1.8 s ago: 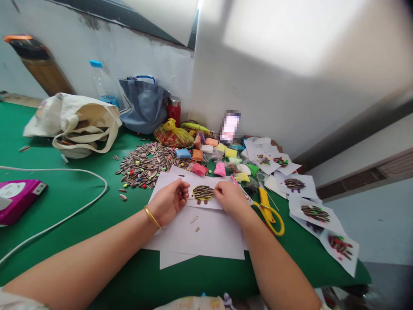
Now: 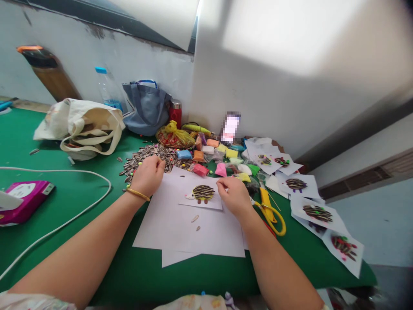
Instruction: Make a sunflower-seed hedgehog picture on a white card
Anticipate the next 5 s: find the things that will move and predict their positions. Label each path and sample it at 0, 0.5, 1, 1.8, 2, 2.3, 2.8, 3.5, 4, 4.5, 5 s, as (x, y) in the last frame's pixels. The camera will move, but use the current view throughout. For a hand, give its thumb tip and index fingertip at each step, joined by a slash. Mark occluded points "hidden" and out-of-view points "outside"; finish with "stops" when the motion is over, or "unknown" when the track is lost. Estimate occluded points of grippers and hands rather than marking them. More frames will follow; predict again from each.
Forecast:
left hand: (164, 162)/(162, 167) (162, 163)/(162, 162) (162, 165)/(163, 166) (160, 164)/(161, 162) (163, 166)/(164, 166) (162, 163)/(163, 163) (180, 168)/(174, 171) (200, 189)/(198, 195) (191, 182)/(192, 189) stops
right hand: (220, 185)/(216, 188) (218, 185)/(215, 189) (217, 186)/(214, 189) (217, 186)/(214, 190) (216, 186)/(214, 191) (216, 186)/(214, 191) (210, 189)/(207, 188) (212, 190)/(212, 193) (218, 195)/(218, 199) stops

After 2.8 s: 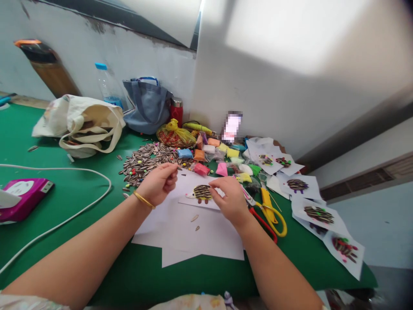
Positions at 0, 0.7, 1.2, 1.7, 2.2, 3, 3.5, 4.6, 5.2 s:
left hand: (181, 167)/(175, 170) (201, 188)/(199, 195) (192, 182)/(193, 188) (192, 181)/(193, 188) (193, 182)/(194, 188) (184, 175)/(192, 182) (190, 184)/(193, 177) (187, 184)/(185, 186) (197, 221)/(197, 221)
right hand: (211, 189)/(208, 187) (214, 189)/(213, 193) (219, 195)/(219, 199) (217, 196)/(218, 199) (216, 195)/(216, 198) (215, 194)/(217, 196) (216, 186)/(215, 189) (221, 182)/(217, 183) (220, 183)/(216, 183)

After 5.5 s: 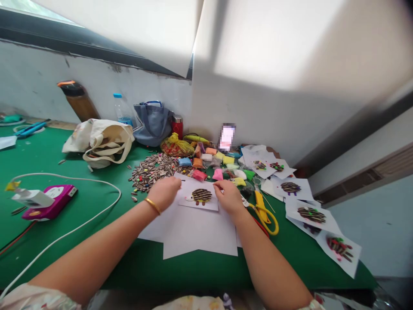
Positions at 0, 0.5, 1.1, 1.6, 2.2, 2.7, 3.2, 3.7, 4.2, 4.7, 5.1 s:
left hand: (179, 187)/(178, 190) (184, 180)/(185, 180) (182, 178)/(182, 180) (179, 175)/(179, 177) (184, 179)/(185, 179) (185, 192)/(193, 190) (186, 196)/(193, 193) (187, 196)/(192, 194) (187, 196)/(192, 195) (187, 197)/(192, 196) (182, 189)/(189, 184)
right hand: (216, 186)/(213, 187) (218, 186)/(214, 186) (219, 188)/(214, 185) (220, 188)/(214, 185) (218, 188)/(214, 187) (214, 191)/(209, 188) (205, 194)/(198, 189) (204, 195)/(197, 190) (204, 195)/(196, 190) (204, 195)/(196, 190) (220, 191)/(214, 178)

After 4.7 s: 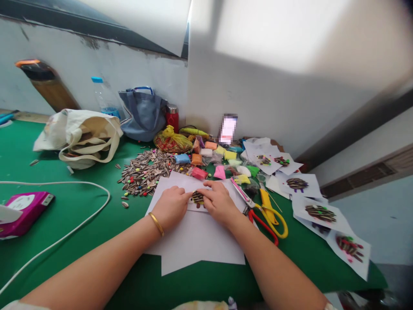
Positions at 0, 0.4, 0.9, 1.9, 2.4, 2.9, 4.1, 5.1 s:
white card with seed hedgehog: (199, 200) (201, 198) (202, 200) (204, 205) stops
left hand: (187, 200)/(192, 198) (180, 191)/(188, 185) (183, 196)/(190, 193) (185, 197)/(194, 194) (185, 197)/(193, 194) (189, 196)/(190, 193) (186, 191)/(177, 198) (190, 195)/(191, 190)
right hand: (205, 197)/(196, 191) (223, 191)/(215, 176) (222, 193)/(213, 180) (220, 198)/(219, 198) (217, 204)/(221, 204) (222, 192)/(214, 189) (223, 192)/(213, 190) (223, 188)/(217, 187)

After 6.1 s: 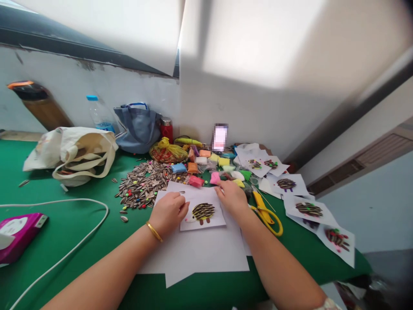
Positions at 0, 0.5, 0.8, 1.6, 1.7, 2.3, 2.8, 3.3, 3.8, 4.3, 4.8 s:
bag of pink clay: (216, 178) (213, 176) (197, 190) (200, 206) (199, 206) (198, 207) (198, 212) (198, 210) (200, 209) (199, 206) (200, 205)
left hand: (188, 202)/(183, 211) (187, 201)/(183, 208) (188, 197)/(189, 191) (193, 203)/(195, 198) (194, 203)/(196, 199) (191, 201)/(191, 198) (193, 209)/(194, 205) (191, 207)/(191, 207) (191, 207)/(191, 208) (189, 205)/(188, 206) (188, 203)/(195, 198)
right hand: (216, 187)/(218, 187) (212, 176)/(217, 169) (201, 197)/(194, 185) (193, 216)/(196, 200) (193, 216)/(196, 200) (191, 214)/(193, 198) (188, 215)/(194, 209) (190, 221)/(193, 201) (193, 215)/(195, 204) (196, 216)/(195, 193) (198, 212)/(198, 195)

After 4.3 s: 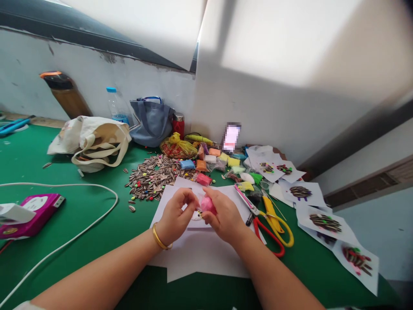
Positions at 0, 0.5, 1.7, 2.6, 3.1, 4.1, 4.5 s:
bag of pink clay: (206, 204) (207, 204) (209, 206) (207, 211) (207, 209) (209, 204) (227, 184)
left hand: (196, 202)/(195, 203) (195, 200)/(202, 196) (199, 206)/(205, 200) (199, 209)/(202, 208) (200, 205)/(200, 205) (195, 198)/(195, 195) (193, 189)/(196, 186)
right hand: (203, 214)/(202, 191) (204, 210)/(205, 193) (204, 210)/(205, 206) (207, 206)/(207, 208) (209, 205)/(207, 206) (206, 205)/(208, 202) (228, 187)/(226, 182)

